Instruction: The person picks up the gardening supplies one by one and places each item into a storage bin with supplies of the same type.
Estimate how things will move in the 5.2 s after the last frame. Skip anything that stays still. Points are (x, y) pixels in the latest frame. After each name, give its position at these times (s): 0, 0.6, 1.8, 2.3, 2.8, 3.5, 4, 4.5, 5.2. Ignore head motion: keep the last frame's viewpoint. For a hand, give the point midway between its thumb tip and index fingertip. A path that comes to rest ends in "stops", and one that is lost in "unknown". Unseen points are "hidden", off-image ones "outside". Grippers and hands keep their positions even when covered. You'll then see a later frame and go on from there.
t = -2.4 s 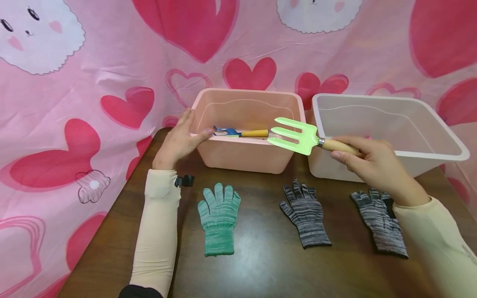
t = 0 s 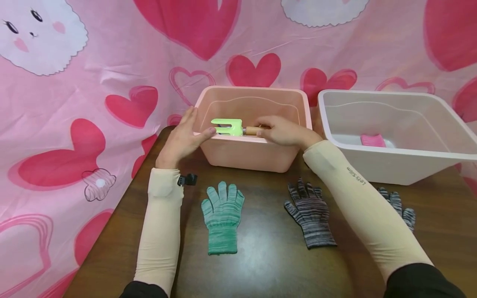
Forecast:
right hand: (254, 130) (256, 133) (249, 118) (252, 129) (262, 143) (290, 147) (316, 147) (342, 145) (397, 139)

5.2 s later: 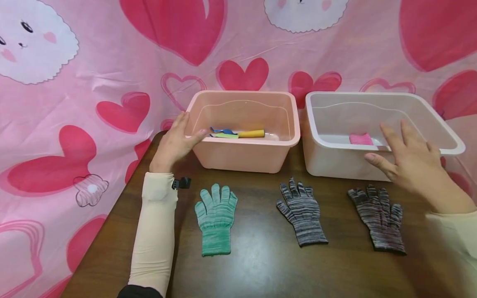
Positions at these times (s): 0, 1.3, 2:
right hand: (378, 137) (442, 126) (442, 129)

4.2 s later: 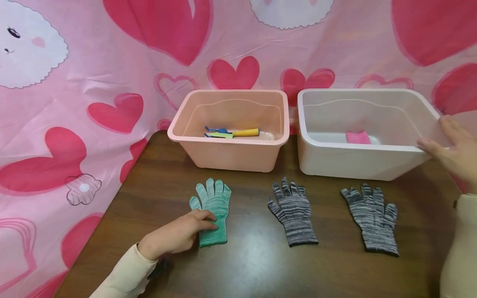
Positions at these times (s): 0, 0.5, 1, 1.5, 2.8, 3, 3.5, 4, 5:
green knit glove: (213, 210) (210, 205) (208, 197) (214, 187) (265, 171) (283, 163) (318, 135) (334, 115) (331, 123)
left hand: (207, 232) (215, 222) (214, 211) (214, 191) (266, 161) (280, 155) (314, 119) (329, 92) (326, 81)

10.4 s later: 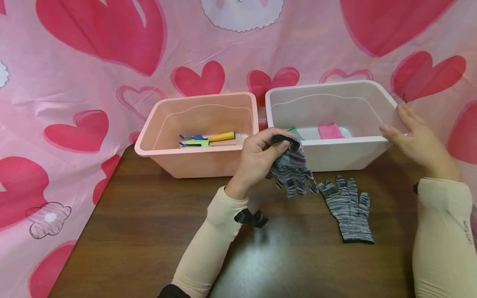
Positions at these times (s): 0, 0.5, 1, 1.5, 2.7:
gray and black knit glove: (292, 166) (295, 163) (292, 141) (290, 112) hidden
left hand: (293, 140) (297, 136) (290, 112) (281, 80) unknown

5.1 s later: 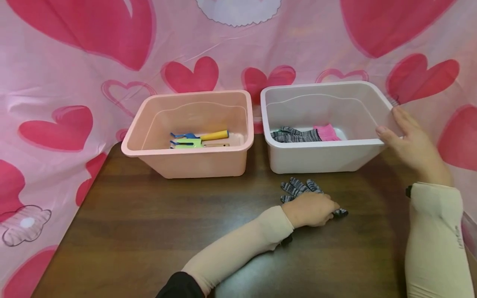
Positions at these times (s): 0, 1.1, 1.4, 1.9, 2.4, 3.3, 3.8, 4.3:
gray and black knit glove: hidden (315, 182) (319, 167) (319, 162) (313, 151) (294, 101) (276, 105) (288, 135)

